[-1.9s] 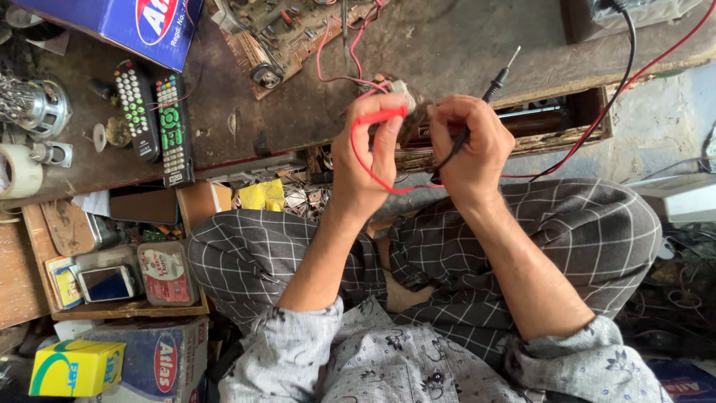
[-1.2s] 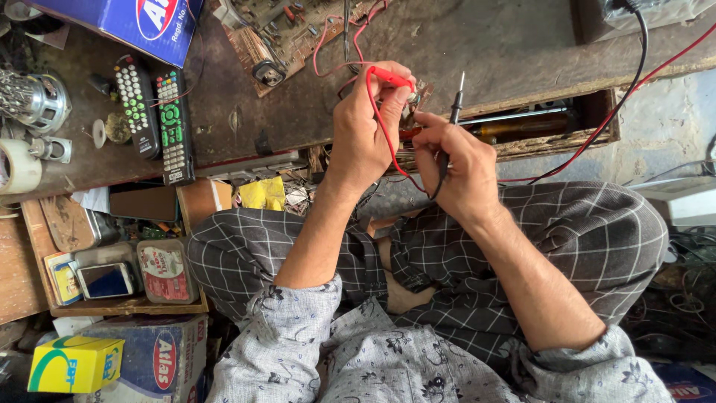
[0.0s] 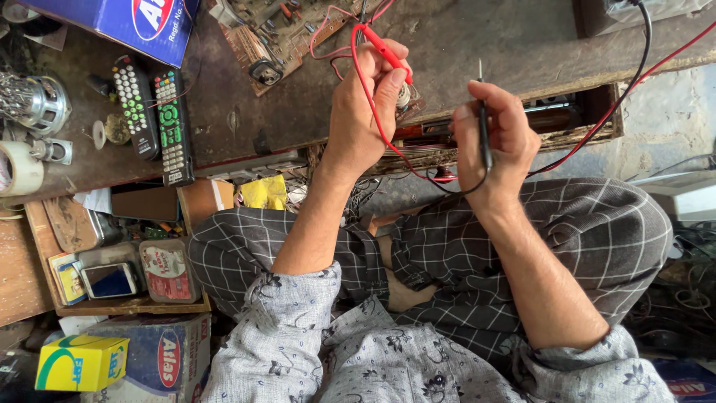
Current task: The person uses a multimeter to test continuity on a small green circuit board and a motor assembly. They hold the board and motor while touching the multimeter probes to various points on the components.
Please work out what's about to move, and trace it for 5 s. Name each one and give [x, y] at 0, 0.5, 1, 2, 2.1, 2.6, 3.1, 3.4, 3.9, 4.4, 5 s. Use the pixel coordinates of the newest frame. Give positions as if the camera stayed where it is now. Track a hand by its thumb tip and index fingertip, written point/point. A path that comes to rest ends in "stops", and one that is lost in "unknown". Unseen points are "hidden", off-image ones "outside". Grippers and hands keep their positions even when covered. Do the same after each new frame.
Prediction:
red multimeter probe: [386, 52] [392, 52] [400, 52] [396, 59] [396, 59] [403, 57] [412, 59] [415, 60] [434, 82] [404, 58] [402, 60]
black multimeter probe: [483, 129] [481, 120] [451, 152] [452, 153] [451, 148] [460, 139] [459, 137] [459, 136] [463, 140] [457, 137] [452, 139]
left hand: [400, 71]/[401, 55] [403, 72]/[405, 56] [413, 71]/[411, 54] [407, 76]/[407, 62] [405, 75]/[406, 59] [410, 76]/[410, 65] [415, 82]/[417, 67] [416, 83]/[418, 71] [433, 103]/[428, 88] [412, 74]/[410, 60] [409, 75]/[407, 60]
right hand: [468, 108]/[477, 88] [458, 109]/[461, 100] [431, 135]/[440, 130] [426, 140]/[433, 131] [430, 133]/[438, 125] [439, 125]/[446, 120] [437, 122]/[445, 117] [437, 122]/[445, 119] [438, 121]/[447, 116] [436, 121]/[444, 116] [432, 125]/[440, 119]

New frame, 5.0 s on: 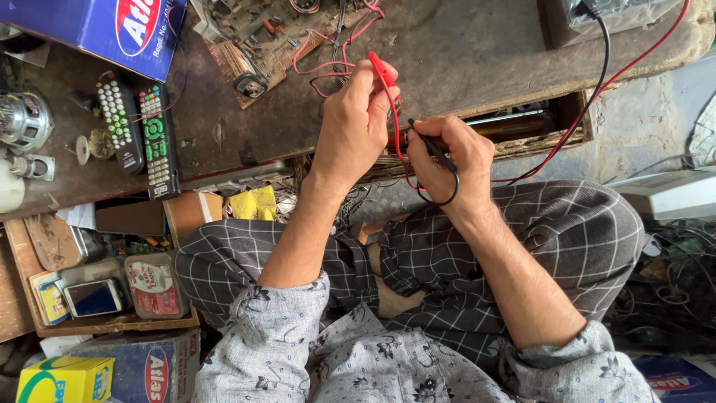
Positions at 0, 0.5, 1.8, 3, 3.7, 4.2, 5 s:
red multimeter probe: [383, 73] [385, 67] [381, 120] [474, 208] [456, 200] [465, 174] [469, 155]
black multimeter probe: [434, 148] [434, 157] [499, 156] [486, 194] [468, 191] [477, 165] [488, 150]
small circuit board with white socket: [387, 110] [387, 110] [387, 110] [387, 110] [387, 110] [387, 110] [366, 115]
left hand: [390, 86]/[388, 73] [393, 84]/[392, 73] [391, 118]/[384, 105] [453, 212]/[446, 197] [429, 203]/[421, 192] [423, 129]/[349, 88] [379, 139]/[349, 110]
right hand: [415, 134]/[422, 128] [414, 142]/[420, 138] [477, 127]/[476, 119] [458, 203]/[460, 192] [443, 193]/[445, 190] [457, 166]/[456, 165] [469, 146]/[463, 145]

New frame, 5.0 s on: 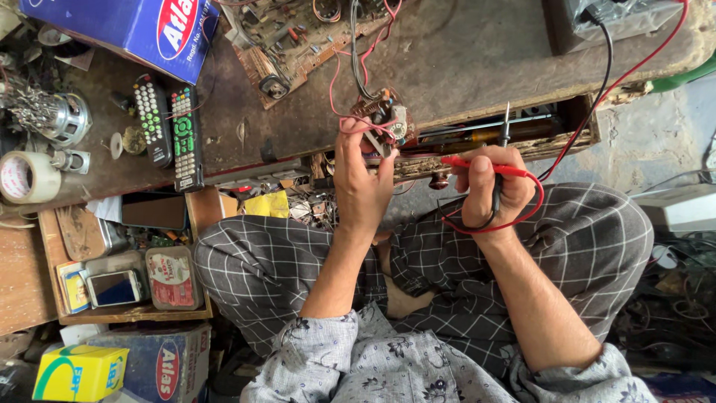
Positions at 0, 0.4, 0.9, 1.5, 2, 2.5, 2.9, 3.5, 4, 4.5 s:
red multimeter probe: [481, 166] [441, 168] [455, 153] [523, 130] [552, 102] [521, 46] [519, 44] [495, 21] [500, 30] [497, 39]
black multimeter probe: [500, 161] [461, 179] [474, 159] [536, 137] [562, 107] [531, 57] [529, 55] [503, 55] stops
small circuit board with white socket: [383, 123] [387, 129] [394, 110] [367, 116] [411, 107] [423, 114] [426, 113] [428, 115] [427, 121] [421, 122]
thin pink wire: [333, 85] [333, 85] [333, 85] [333, 85] [357, 54] [369, 49] [371, 50] [372, 57] [371, 63] [366, 75]
left hand: [394, 150]/[366, 121] [397, 158]/[370, 121] [411, 140]/[371, 99] [386, 110]/[368, 92] [437, 64]/[437, 63] [451, 59]/[454, 59] [455, 60]/[459, 58] [459, 65]/[462, 62] [459, 61]/[458, 63] [457, 65]/[451, 63]
right hand: [481, 156]/[475, 156] [429, 167]/[430, 154] [444, 151]/[447, 138] [503, 124]/[515, 119] [520, 101]/[544, 93] [492, 54]/[511, 44] [490, 55]/[511, 44] [475, 48]/[486, 34] [470, 57]/[487, 45] [473, 58]/[483, 49]

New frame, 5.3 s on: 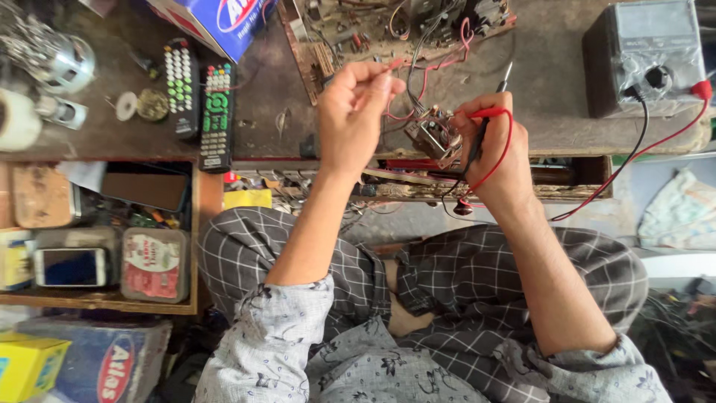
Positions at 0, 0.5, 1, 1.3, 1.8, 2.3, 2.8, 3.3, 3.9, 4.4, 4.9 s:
red multimeter probe: [483, 113] [440, 133] [447, 147] stops
black multimeter probe: [484, 125] [443, 138] [452, 160] stops
small circuit board with white socket: [436, 134] [405, 129] [408, 132] stops
thin pink wire: [394, 67] [393, 76] [398, 99] [375, 76] [372, 73] [370, 73] [370, 73] [368, 74] [370, 77] stops
left hand: [387, 77]/[391, 73] [384, 88]/[388, 79] [400, 100]/[398, 97] [401, 103]/[403, 100] [389, 106]/[403, 99] [391, 106]/[406, 99] [391, 106]/[405, 96] [393, 106]/[405, 100] [398, 111]/[402, 112] [404, 110]/[399, 107] [404, 112]/[401, 105]
right hand: [464, 118]/[473, 111] [427, 131]/[435, 119] [430, 139]/[445, 136] [434, 135]/[448, 133] [430, 135]/[443, 133] stops

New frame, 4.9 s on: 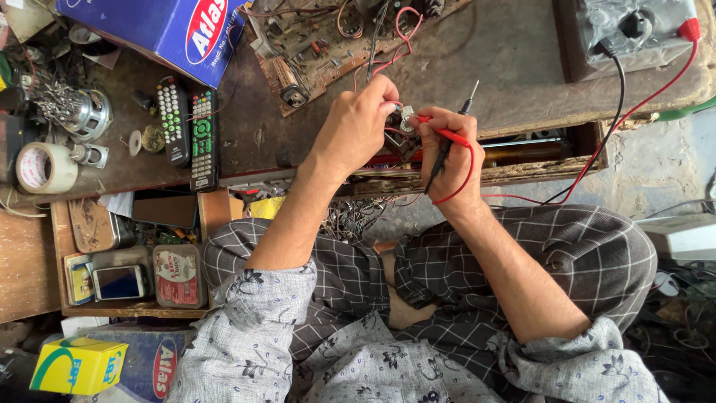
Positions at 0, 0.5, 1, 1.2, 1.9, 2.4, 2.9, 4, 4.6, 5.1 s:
red multimeter probe: [445, 132] [446, 132] [453, 123] [458, 122] [454, 112] [455, 113] [447, 117] stops
black multimeter probe: [446, 144] [449, 146] [453, 139] [458, 135] [457, 129] stops
left hand: [395, 103]/[390, 97] [395, 100]/[391, 93] [389, 124]/[390, 120] [400, 116]/[396, 111] [401, 98]/[400, 97] [406, 97]/[403, 97] [409, 99]/[405, 99] [406, 96]/[397, 90] [403, 98]/[394, 94] [406, 102]/[401, 99]
right hand: [424, 127]/[436, 123] [426, 126]/[439, 124] [431, 119]/[443, 115] [436, 117]/[449, 112] [431, 111]/[447, 103] [430, 110]/[446, 104] stops

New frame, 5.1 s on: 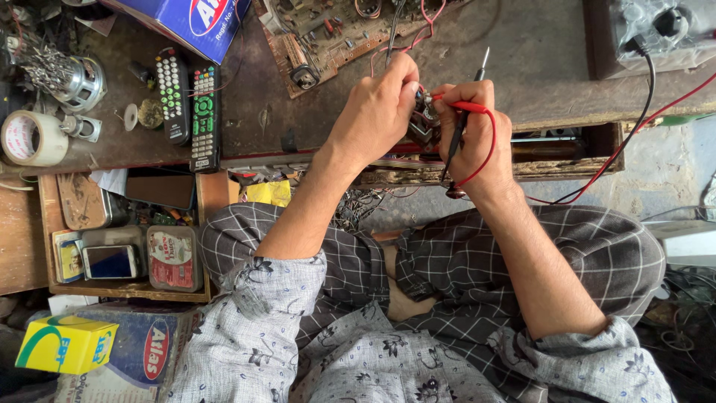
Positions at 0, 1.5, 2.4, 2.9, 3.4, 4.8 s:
red multimeter probe: [461, 105] [459, 104] [492, 107] [486, 109] [487, 106] [410, 208]
black multimeter probe: [462, 120] [460, 118] [492, 121] [484, 124] [488, 120] [423, 175]
small circuit board with white socket: [423, 116] [421, 116] [426, 115] [428, 116] [428, 115] [409, 101]
thin pink wire: [373, 62] [370, 61] [372, 60] [371, 61] [370, 58] [358, 66]
left hand: [414, 86]/[409, 83] [414, 81]/[409, 75] [420, 85]/[415, 80] [420, 87]/[413, 82] [418, 84]/[413, 83] [381, 197]/[377, 154]
right hand: [440, 100]/[456, 96] [438, 99]/[453, 94] [464, 98]/[479, 96] [460, 103]/[473, 99] [461, 101]/[477, 96] [395, 199]/[392, 173]

